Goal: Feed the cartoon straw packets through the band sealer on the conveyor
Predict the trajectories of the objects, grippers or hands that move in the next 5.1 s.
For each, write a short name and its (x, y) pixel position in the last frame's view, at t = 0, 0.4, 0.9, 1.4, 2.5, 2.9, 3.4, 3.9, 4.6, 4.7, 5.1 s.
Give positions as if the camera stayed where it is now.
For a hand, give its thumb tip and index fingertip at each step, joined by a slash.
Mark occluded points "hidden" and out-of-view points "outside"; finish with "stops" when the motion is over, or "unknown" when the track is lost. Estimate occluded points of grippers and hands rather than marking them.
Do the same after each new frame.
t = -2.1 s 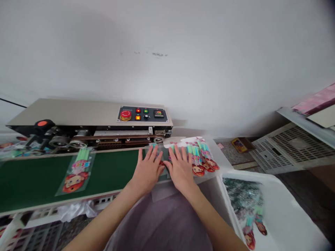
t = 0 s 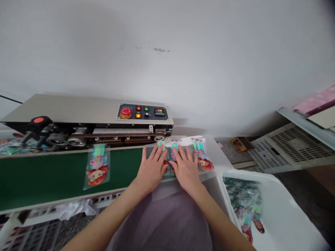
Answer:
bunch of cartoon straw packets: hidden hidden hidden hidden hidden hidden hidden (242, 238) (241, 244) (241, 244) (241, 248)
cartoon straw packet: (161, 158) (121, 163) hidden hidden hidden hidden hidden hidden hidden hidden hidden
cartoon straw packet: (177, 157) (176, 159) (48, 173) hidden hidden hidden hidden hidden hidden hidden hidden
cartoon straw packet: hidden hidden (148, 160) (85, 170) hidden hidden hidden hidden hidden hidden hidden
cartoon straw packet: hidden hidden hidden hidden (163, 159) (120, 163) hidden hidden hidden hidden hidden
cartoon straw packet: hidden hidden hidden (190, 158) (176, 158) (166, 158) (135, 167) hidden hidden hidden hidden
left hand: (167, 163)/(167, 151) (182, 165)/(180, 153) (164, 161)/(163, 149) (171, 160)/(175, 149) (166, 162)/(166, 150) (166, 169)/(168, 155) (146, 197)/(157, 177) outside (250, 230)/(244, 216) (250, 231)/(244, 217) (250, 226)/(243, 216)
right hand: (173, 160)/(173, 149) (195, 156)/(195, 147) (175, 157)/(177, 150) (188, 160)/(187, 149) (178, 159)/(177, 148) (167, 159)/(166, 148) (218, 200)/(208, 185) outside/(242, 220) (239, 243)/(239, 228) (239, 244)/(239, 232) (231, 249)/(228, 226)

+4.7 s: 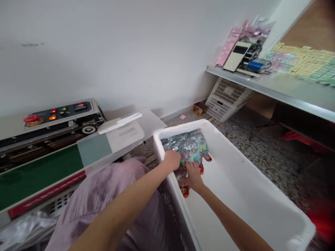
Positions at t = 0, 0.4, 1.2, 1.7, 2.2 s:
bunch of cartoon straw packets: (184, 176) (184, 178) (185, 177) (187, 173) (184, 156)
left hand: (182, 163)/(180, 158) (181, 161)/(178, 157) (179, 154)/(183, 155) (190, 159)/(183, 145) (187, 163)/(179, 136)
right hand: (184, 177)/(183, 169) (179, 183)/(177, 169) (179, 181)/(176, 172) (193, 168)/(189, 157) (183, 150)/(182, 139)

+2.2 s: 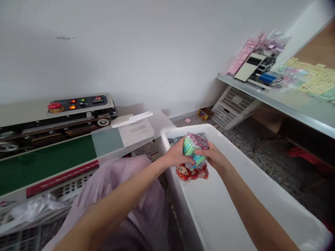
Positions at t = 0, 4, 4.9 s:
bunch of cartoon straw packets: (194, 157) (158, 191) (114, 133)
left hand: (196, 164)/(190, 137) (150, 200)/(159, 165) (113, 133)/(110, 122)

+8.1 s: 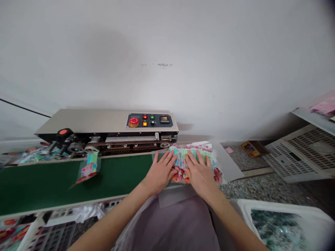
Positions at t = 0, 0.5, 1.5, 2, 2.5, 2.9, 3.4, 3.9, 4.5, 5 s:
cartoon straw packet: (173, 165) (143, 166) hidden hidden hidden hidden hidden hidden hidden hidden
cartoon straw packet: hidden hidden (159, 165) (104, 171) (104, 171) hidden hidden hidden hidden hidden
cartoon straw packet: hidden hidden hidden (174, 165) (158, 167) (113, 169) (113, 169) hidden hidden hidden
cartoon straw packet: hidden hidden hidden hidden hidden (171, 164) (148, 164) (90, 172) hidden hidden
cartoon straw packet: hidden hidden hidden hidden hidden hidden (175, 165) (164, 164) (98, 172) (98, 172)
left hand: (177, 170)/(178, 156) (174, 171)/(177, 159) (167, 169)/(167, 157) (179, 173)/(181, 159) (163, 171)/(163, 159) (177, 172)/(179, 160) (170, 167)/(169, 156) (169, 169)/(169, 157) (179, 171)/(179, 160) (172, 171)/(171, 158)
right hand: (186, 166)/(184, 156) (185, 165)/(183, 155) (180, 165)/(179, 156) (185, 166)/(184, 155) (177, 165)/(177, 155) (185, 165)/(184, 154) (181, 164)/(182, 153) (175, 166)/(177, 153) (183, 164)/(183, 155) (182, 164)/(181, 153)

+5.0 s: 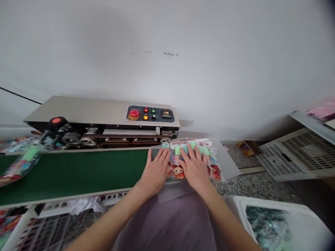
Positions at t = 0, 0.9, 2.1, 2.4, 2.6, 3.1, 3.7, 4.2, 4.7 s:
cartoon straw packet: (166, 160) (59, 168) hidden hidden hidden hidden hidden hidden hidden
cartoon straw packet: hidden hidden (169, 161) (145, 160) (121, 163) (121, 163) hidden hidden hidden
cartoon straw packet: hidden hidden hidden hidden (174, 161) (139, 161) (139, 161) hidden hidden
cartoon straw packet: hidden hidden hidden hidden hidden (177, 160) (141, 161) (141, 161) hidden
cartoon straw packet: hidden hidden hidden hidden hidden hidden (178, 161) (148, 159) (89, 166)
left hand: (172, 167)/(171, 154) (172, 161)/(174, 150) (174, 167)/(174, 154) (167, 160)/(164, 149) (180, 166)/(180, 153) (175, 164)/(174, 152) (176, 163)/(175, 152) (173, 162)/(171, 151) (167, 164)/(167, 152)
right hand: (182, 160)/(181, 150) (180, 160)/(181, 151) (179, 164)/(178, 152) (178, 161)/(179, 149) (184, 162)/(185, 151) (187, 160)/(188, 151) (185, 160)/(186, 150) (181, 159)/(185, 148) (171, 160)/(172, 149)

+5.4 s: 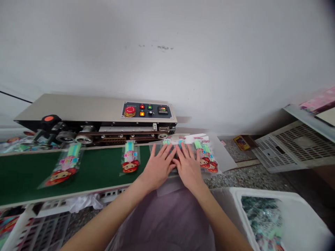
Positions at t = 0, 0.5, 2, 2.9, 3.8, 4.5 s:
bunch of cartoon straw packets: (200, 155) (202, 154) (191, 154) hidden hidden hidden
cartoon straw packet: (169, 155) (127, 158) hidden hidden hidden hidden
cartoon straw packet: hidden hidden hidden (158, 157) (29, 173) hidden
cartoon straw packet: hidden hidden hidden (176, 155) (159, 156) (142, 157)
cartoon straw packet: hidden hidden hidden (196, 153) (172, 157) (171, 155)
left hand: (173, 163)/(174, 150) (171, 159)/(170, 147) (175, 165)/(177, 154) (163, 162)/(168, 152) (163, 162)/(164, 150) (155, 170)/(149, 155)
right hand: (174, 158)/(174, 147) (189, 157)/(190, 147) (180, 154)/(179, 145) (186, 156)/(190, 145) (167, 161)/(171, 149) (162, 160)/(166, 148)

